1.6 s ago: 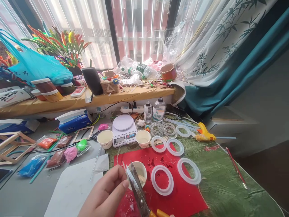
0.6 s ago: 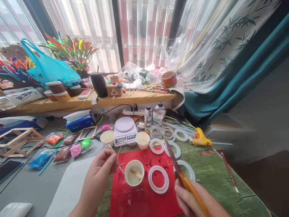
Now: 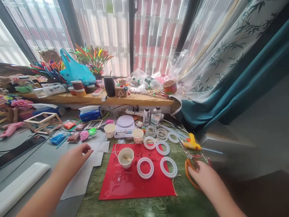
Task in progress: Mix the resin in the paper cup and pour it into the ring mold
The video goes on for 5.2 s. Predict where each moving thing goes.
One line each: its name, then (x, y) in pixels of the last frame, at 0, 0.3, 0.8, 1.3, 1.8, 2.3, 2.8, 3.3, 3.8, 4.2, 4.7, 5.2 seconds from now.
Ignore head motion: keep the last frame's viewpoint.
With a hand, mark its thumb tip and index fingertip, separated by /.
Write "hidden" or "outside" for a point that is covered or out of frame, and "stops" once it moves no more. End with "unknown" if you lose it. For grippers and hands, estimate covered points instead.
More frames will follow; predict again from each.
paper mixing cup: (126, 157) (126, 157) (125, 157) (116, 136) (127, 139) (126, 140) (125, 139) (128, 143) (129, 145) (132, 149) stops
wooden stir stick: (127, 158) (127, 158) (127, 157) (128, 148) (128, 140) (127, 140) (126, 140) (130, 144) (130, 146) (134, 150) (131, 149) (132, 148)
translucent silicone ring mold: (145, 168) (145, 168) (145, 168) (145, 168) (145, 166) (149, 163) (145, 169) stops
thin clear strip: (103, 152) (113, 153) (113, 153) (113, 153) hidden hidden hidden hidden hidden hidden hidden hidden
left hand: (94, 150)/(90, 153) (108, 156)/(107, 150) (130, 162)/(125, 150) (123, 141)/(116, 129) (131, 144)/(126, 132) (129, 145)/(125, 133) (127, 143)/(124, 133) (127, 147)/(127, 135) (129, 149)/(129, 137) (132, 153)/(133, 143) stops
right hand: (189, 166)/(192, 171) (189, 165)/(190, 167) (189, 167)/(188, 163) (157, 182)/(155, 169) (146, 176)/(149, 158) (149, 171)/(156, 156) (145, 174)/(148, 160) (144, 175)/(149, 159) (144, 176)/(150, 161) (142, 152)/(143, 160) (133, 152)/(139, 159) (135, 151)/(138, 158)

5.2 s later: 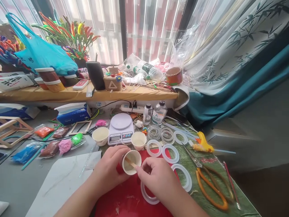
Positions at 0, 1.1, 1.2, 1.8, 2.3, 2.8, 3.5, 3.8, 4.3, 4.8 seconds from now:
wooden stir stick: (132, 163) (135, 158) (137, 157) (137, 168) (135, 165) (136, 158) (139, 162) (139, 159) (138, 167) (138, 165)
left hand: (130, 166)/(131, 153) (125, 173)/(135, 156) (127, 173)/(135, 156) (126, 172)/(133, 158) (126, 171)/(132, 157) (121, 170)/(130, 154) (125, 170)/(131, 155) (129, 171)/(135, 157) (132, 170)/(136, 157) (132, 171)/(136, 157)
right hand: (137, 167)/(142, 178) (144, 161)/(145, 169) (146, 161)/(148, 171) (146, 167)/(148, 177) (145, 166)/(148, 176) (143, 163)/(148, 173) (146, 165)/(151, 175) stops

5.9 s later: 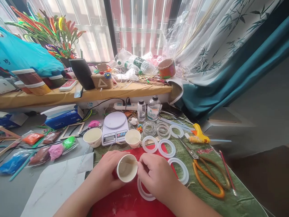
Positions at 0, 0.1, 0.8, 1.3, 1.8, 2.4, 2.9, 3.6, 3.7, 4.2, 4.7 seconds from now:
wooden stir stick: (133, 162) (132, 165) (132, 168) (135, 163) (135, 163) (134, 162) (133, 168) (132, 165) (132, 163) (131, 168) (130, 170)
left hand: (128, 174)/(132, 158) (128, 174)/(132, 158) (129, 173)/(133, 160) (129, 174)/(133, 160) (129, 173)/(134, 159) (128, 173)/(133, 159) (128, 172)/(131, 157) (127, 172)/(129, 161) (128, 173)/(129, 163) (129, 176)/(131, 164) (130, 175)/(130, 161)

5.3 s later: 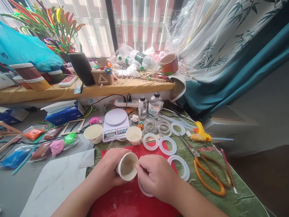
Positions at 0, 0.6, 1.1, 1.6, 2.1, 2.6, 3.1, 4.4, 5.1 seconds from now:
paper mixing cup: (128, 167) (129, 167) (128, 163) (128, 167) (129, 168) (129, 166) (126, 159) (130, 164) (130, 161)
wooden stir stick: (134, 163) (133, 169) (130, 162) (130, 163) (131, 171) (133, 161) (128, 159) (135, 160) (130, 167)
left hand: (131, 172)/(133, 157) (130, 174)/(133, 152) (131, 175)/(131, 149) (133, 176)/(135, 160) (132, 175)/(134, 159) (130, 173)/(133, 153) (126, 167)/(124, 147) (129, 171)/(132, 151) (130, 173)/(124, 158)
right hand: (139, 165)/(148, 173) (140, 168)/(149, 176) (140, 165)/(147, 174) (140, 163)/(147, 173) (137, 170)/(147, 179) (138, 163)/(143, 175) (138, 163)/(141, 175) (140, 161)/(147, 172) (135, 167)/(141, 178)

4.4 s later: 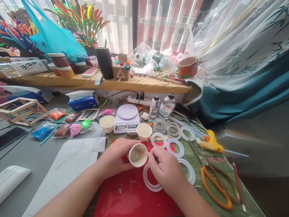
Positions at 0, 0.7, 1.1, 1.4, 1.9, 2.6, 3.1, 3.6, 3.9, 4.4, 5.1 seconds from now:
wooden stir stick: (143, 153) (139, 158) (141, 161) (141, 159) (143, 159) (143, 153) (144, 151) (143, 151) (142, 154) (145, 150) (144, 156)
left hand: (136, 162)/(141, 145) (137, 164)/(133, 149) (139, 162)/(142, 150) unknown
right hand: (148, 155)/(154, 166) (144, 159)/(149, 170) (147, 166)/(148, 176) (148, 168)/(149, 173) (149, 161)/(152, 172) (149, 156)/(154, 168) (150, 156)/(157, 168) (150, 154)/(157, 166) stops

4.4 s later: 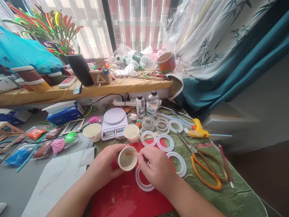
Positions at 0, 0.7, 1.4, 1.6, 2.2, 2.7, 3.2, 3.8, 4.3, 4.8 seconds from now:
wooden stir stick: (132, 154) (132, 159) (133, 156) (134, 157) (133, 157) (132, 158) (133, 153) (134, 159) (133, 153) (134, 156)

